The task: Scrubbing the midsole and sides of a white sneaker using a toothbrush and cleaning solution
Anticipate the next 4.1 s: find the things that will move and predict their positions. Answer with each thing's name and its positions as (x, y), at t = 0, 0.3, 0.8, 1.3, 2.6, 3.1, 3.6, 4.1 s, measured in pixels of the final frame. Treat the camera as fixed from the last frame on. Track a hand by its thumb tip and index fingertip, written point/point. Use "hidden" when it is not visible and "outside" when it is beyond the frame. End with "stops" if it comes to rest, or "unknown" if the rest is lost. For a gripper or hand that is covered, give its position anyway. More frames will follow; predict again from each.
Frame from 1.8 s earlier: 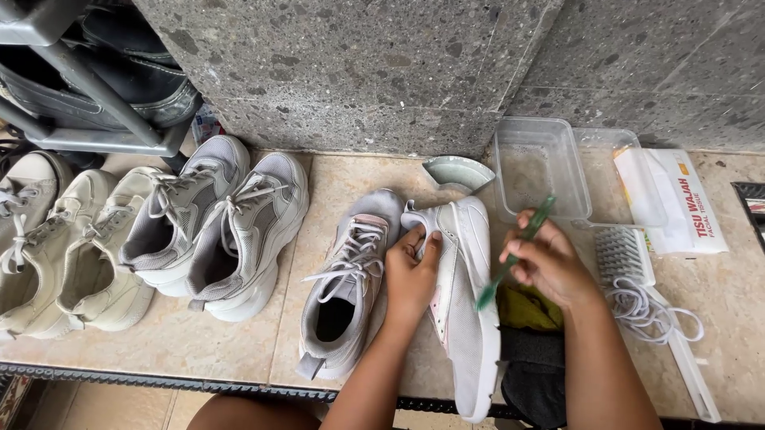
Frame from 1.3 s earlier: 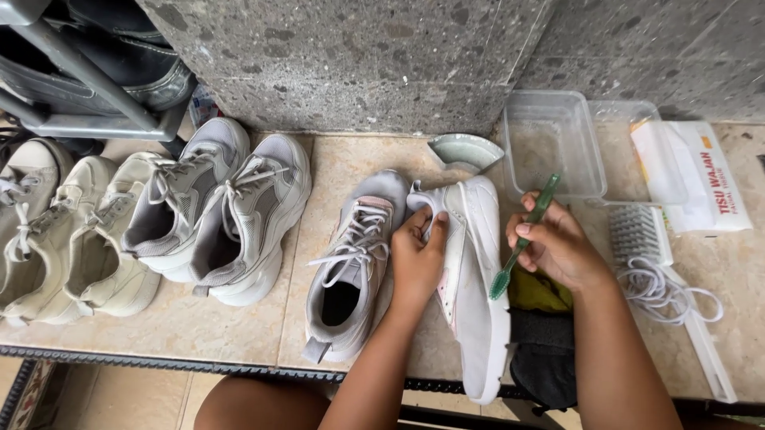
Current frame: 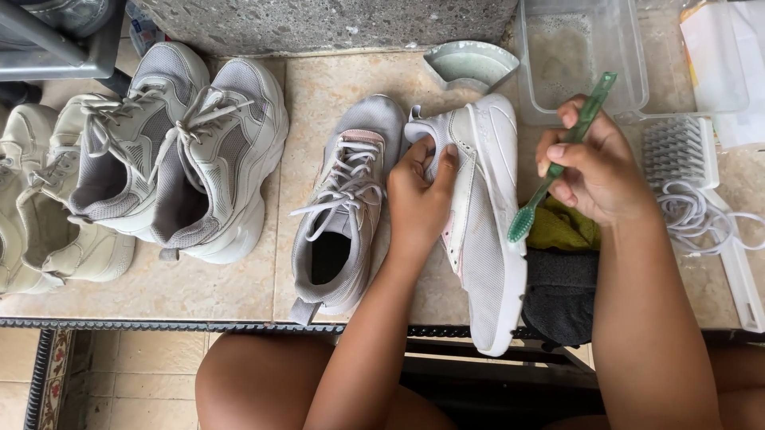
green toothbrush: (563, 156) (561, 159) (564, 157) (580, 148) (593, 129) (593, 132) (604, 120) (580, 123)
right hand: (552, 154)/(572, 127) (551, 154)/(567, 133) (553, 151)/(573, 131) (568, 141)/(593, 120) (581, 121)/(615, 106) (579, 126)/(611, 106) (596, 107)/(635, 96) (578, 117)/(600, 103)

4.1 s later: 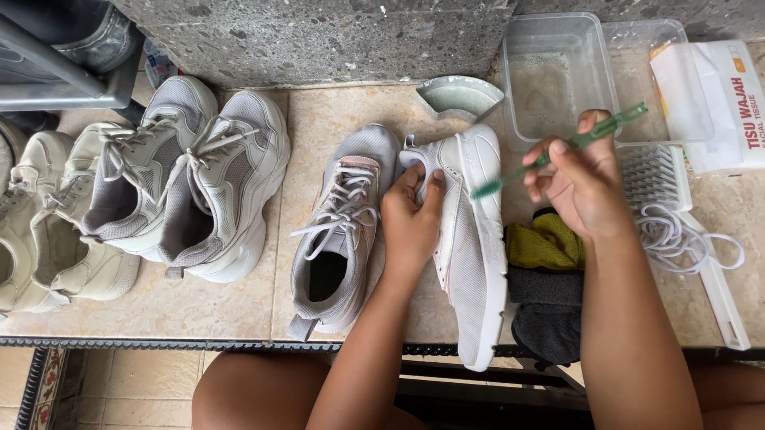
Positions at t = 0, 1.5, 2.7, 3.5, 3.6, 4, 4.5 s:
green toothbrush: (558, 152) (567, 218) (568, 229) (561, 228) (564, 227) stops
right hand: (556, 146)/(575, 134) (591, 209)/(616, 208) (576, 229)/(551, 227) (570, 228)/(548, 225) (572, 227)/(550, 225) (584, 224)/(556, 217) (585, 232)/(558, 223)

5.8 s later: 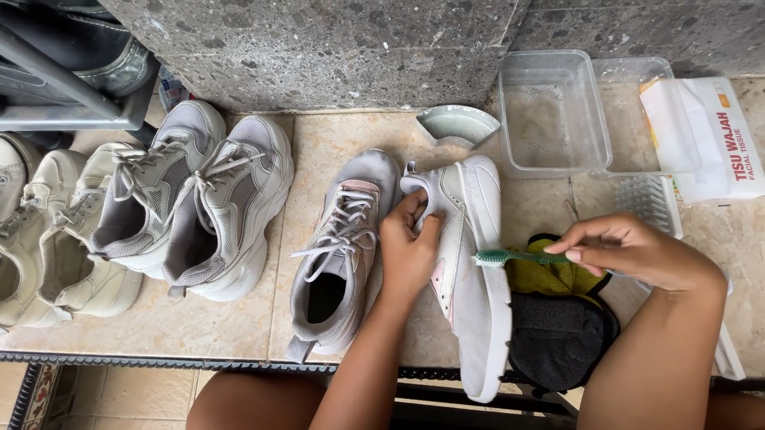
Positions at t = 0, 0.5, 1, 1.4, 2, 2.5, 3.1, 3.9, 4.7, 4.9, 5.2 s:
green toothbrush: (559, 258) (564, 260) (560, 254) (562, 276) (568, 198) (508, 162) (512, 171) (604, 160) (592, 180) stops
right hand: (569, 256)/(559, 269) (578, 257)/(554, 256) (574, 255)/(548, 248) (577, 272)/(551, 266) (589, 217)/(572, 191) (524, 196)/(512, 169) (526, 197)/(512, 167) (669, 160)/(634, 155) (638, 161)/(624, 172) (635, 162)/(621, 173) (632, 160)/(612, 173)

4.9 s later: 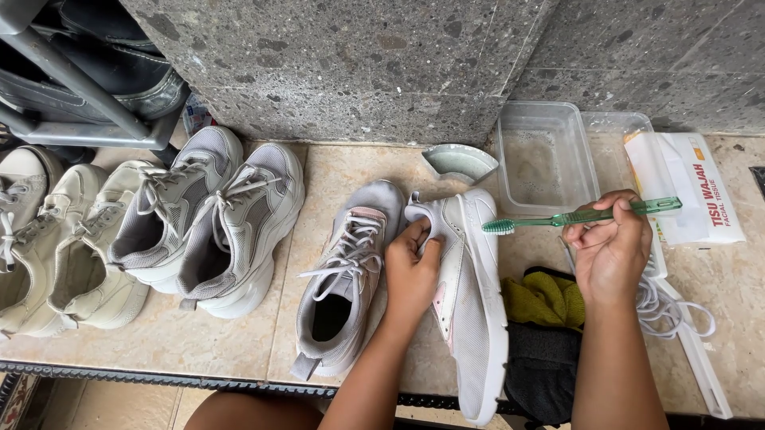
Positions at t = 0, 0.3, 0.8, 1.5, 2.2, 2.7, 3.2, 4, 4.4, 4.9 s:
green toothbrush: (580, 216) (577, 214) (579, 220) (566, 218) (563, 214) (556, 224) (555, 219) (553, 217) (555, 221) (546, 217)
left hand: (437, 237)/(440, 240) (438, 236)/(443, 236) (438, 236)/(442, 236) (438, 236)/(442, 236) (439, 236)/(445, 234) (438, 236)/(443, 239) (438, 236)/(445, 232) (437, 239)/(443, 222) stops
right hand: (619, 203)/(607, 212) (616, 201)/(599, 211) (615, 210)/(601, 213) (602, 202)/(586, 212) (598, 199)/(583, 210) (592, 203)/(574, 217) (590, 201)/(572, 212) (592, 203)/(573, 210) (594, 202)/(571, 212) (583, 203)/(561, 210)

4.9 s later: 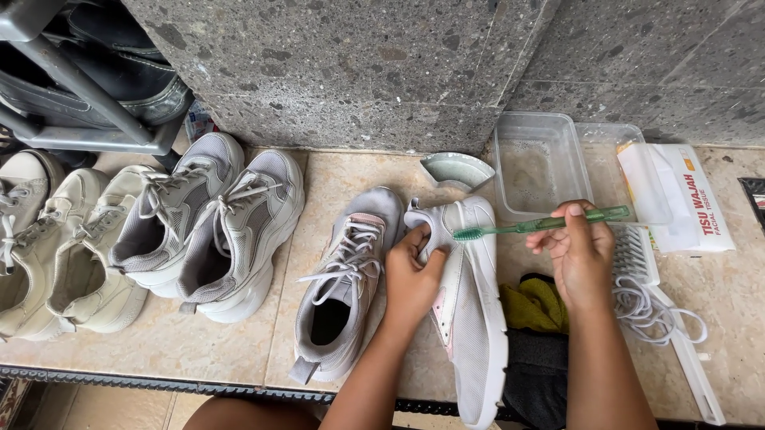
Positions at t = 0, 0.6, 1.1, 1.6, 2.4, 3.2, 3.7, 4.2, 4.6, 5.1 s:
green toothbrush: (541, 223) (547, 227) (554, 226) (559, 215) (563, 221) (565, 218) (560, 223) stops
white sneaker without laces: (470, 305) (477, 308) (479, 309) stops
left hand: (439, 246)/(440, 226) (455, 256)/(460, 224) (455, 264)/(460, 228) (463, 264)/(463, 230) (464, 263)/(462, 232) (471, 261)/(459, 229) (463, 265)/(460, 235) stops
right hand: (577, 210)/(556, 217) (587, 209)/(567, 217) (594, 211)/(576, 221) (600, 206)/(580, 211) (604, 210)/(586, 217) (598, 208)/(586, 214) (598, 209)/(583, 218) stops

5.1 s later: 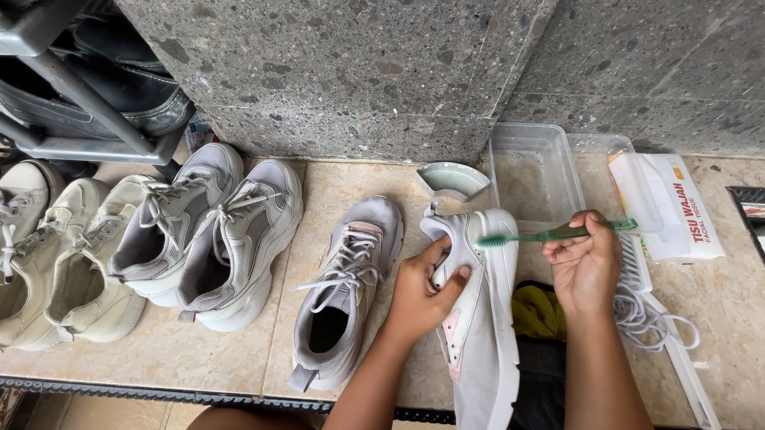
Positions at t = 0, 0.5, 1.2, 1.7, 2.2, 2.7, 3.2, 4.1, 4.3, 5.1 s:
green toothbrush: (556, 234) (557, 224) (553, 229) (554, 230) (556, 239) (557, 234) (549, 229) (539, 236) (542, 230) (567, 240)
white sneaker without laces: (480, 318) (483, 318) (482, 318) (481, 319) (481, 318) (478, 316) (475, 316) (463, 309) stops
left hand: (457, 275)/(455, 244) (458, 272)/(456, 243) (461, 275)/(459, 245) (460, 275)/(456, 245) (461, 275)/(455, 244) (443, 263)/(451, 251) (441, 260)/(444, 265) (430, 253)/(439, 259) stops
right hand: (594, 220)/(576, 228) (598, 215)/(577, 220) (593, 213)/(577, 223) (593, 214)/(576, 225) (594, 217)/(577, 229) (593, 219)/(578, 227) (584, 215)/(566, 221) (570, 214)/(553, 226) (578, 211)/(559, 222) (605, 212)/(584, 228)

